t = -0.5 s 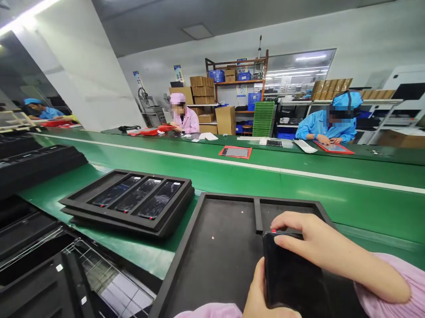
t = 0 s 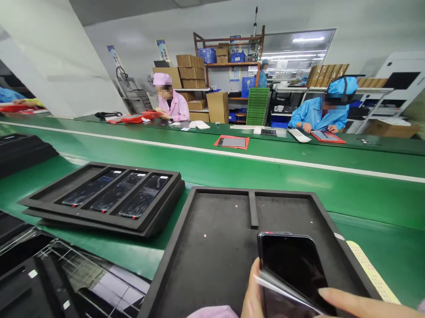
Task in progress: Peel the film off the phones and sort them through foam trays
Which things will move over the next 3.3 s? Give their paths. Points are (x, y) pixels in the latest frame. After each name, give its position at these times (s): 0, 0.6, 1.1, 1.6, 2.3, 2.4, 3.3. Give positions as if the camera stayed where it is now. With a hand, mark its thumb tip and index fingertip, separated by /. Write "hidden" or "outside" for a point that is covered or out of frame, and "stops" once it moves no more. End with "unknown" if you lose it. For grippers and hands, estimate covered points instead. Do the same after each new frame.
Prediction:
black phone with clear film: (294, 281) (287, 300) (285, 291) (297, 248) (285, 209) stops
black phone with clear film: hidden hidden hidden hidden (285, 293) (284, 289) (281, 303)
left hand: (287, 295)/(275, 257) (258, 261)/(258, 245) (254, 259)/(259, 250) unknown

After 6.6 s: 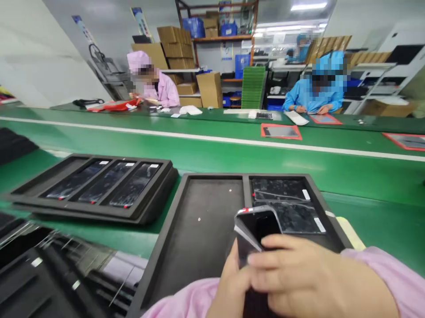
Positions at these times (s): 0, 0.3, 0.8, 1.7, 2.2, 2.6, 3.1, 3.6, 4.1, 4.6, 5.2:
black phone with clear film: (264, 265) (273, 279) (271, 280) (267, 260) (313, 276) (304, 260) stops
black phone with clear film: hidden hidden hidden (243, 284) (246, 291) (267, 276) (263, 270) (242, 271) (264, 273) (255, 289) (242, 299)
left hand: (266, 260)/(258, 234) (251, 240)/(252, 226) (249, 246)/(257, 246) (242, 249)/(249, 239) (248, 286)/(245, 258) (275, 309)/(267, 261) (267, 293)/(264, 253) (249, 267)/(248, 247) (233, 244)/(236, 238) (224, 242)/(243, 241) (232, 248)/(233, 282)
right hand: (279, 291)/(268, 305) (273, 251)/(265, 256) (255, 240)/(271, 249) (271, 233)/(268, 229) (298, 246)/(285, 241) (253, 236)/(250, 241) unknown

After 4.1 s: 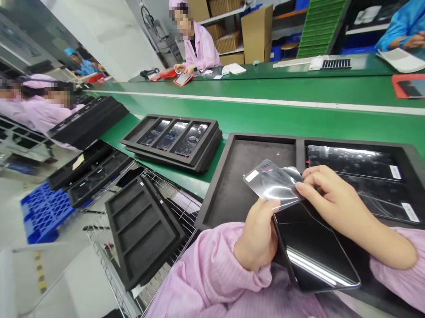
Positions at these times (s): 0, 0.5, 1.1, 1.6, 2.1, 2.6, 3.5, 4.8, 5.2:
black phone with clear film: (309, 234) (298, 243) (284, 245) (282, 244) (283, 248) (278, 215) (260, 150) stops
black phone with clear film: hidden hidden hidden hidden hidden (254, 237) (273, 218) (281, 226) (292, 230)
left hand: (286, 197)/(288, 193) (274, 194)/(297, 198) (286, 199)/(287, 226) unknown
right hand: (299, 181)/(309, 197) (299, 189)/(301, 178) (300, 207)/(302, 204) (291, 206)/(295, 194) (321, 266)/(299, 217) (287, 193)/(278, 186) (259, 158)/(259, 168) (332, 262)/(294, 255) (291, 189)/(295, 203)

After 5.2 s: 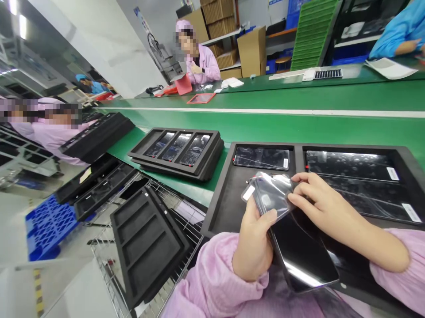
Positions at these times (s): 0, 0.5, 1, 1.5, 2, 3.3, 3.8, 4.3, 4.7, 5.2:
black phone with clear film: (296, 234) (300, 228) (301, 222) (294, 239) (288, 232) (253, 181) stops
black phone with clear film: hidden hidden hidden hidden hidden (315, 252) (296, 218) (291, 224) (305, 233) (307, 231)
left hand: (280, 208)/(268, 182) (298, 203)/(277, 171) (277, 188)/(283, 177) (292, 203)/(299, 201) (281, 202)/(270, 178) (302, 256)/(300, 194) (289, 219)/(268, 230) (281, 214)/(269, 181) (292, 209)/(293, 193) (290, 196)/(293, 183)
right hand: (291, 193)/(297, 207) (295, 187)/(301, 197) (297, 185)/(309, 195) (326, 219)/(318, 234) (309, 218)/(298, 205) (332, 199)/(318, 206) unknown

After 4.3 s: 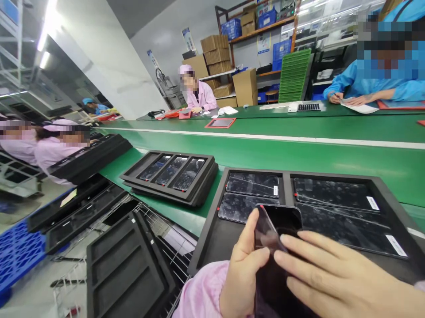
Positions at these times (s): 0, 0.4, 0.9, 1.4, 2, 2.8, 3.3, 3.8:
black phone with clear film: (280, 263) (294, 272) (297, 270) (297, 277) (301, 293) (292, 251) (256, 264) (277, 288)
left hand: (271, 250)/(259, 213) (280, 245)/(281, 227) (278, 231)/(281, 217) (277, 251)/(282, 237) (286, 256)/(284, 249) (276, 279)/(287, 248) (242, 252)/(246, 228) (276, 277)/(279, 240)
right hand: (309, 299)/(288, 292) (293, 221)/(301, 233) (286, 220)/(294, 232) (287, 231)/(296, 248) (286, 243)/(298, 260) (303, 241)/(317, 260) (275, 259)/(274, 254) (272, 254)/(260, 258)

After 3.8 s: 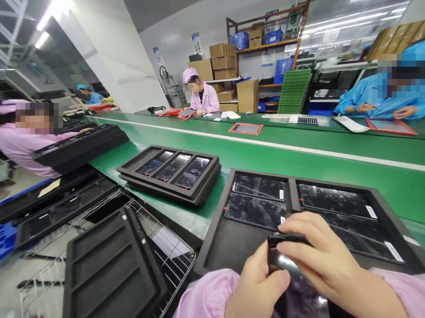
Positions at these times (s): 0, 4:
left hand: (294, 272)/(294, 238) (267, 191)/(266, 189)
right hand: (294, 247)/(280, 253) (390, 226)/(379, 222)

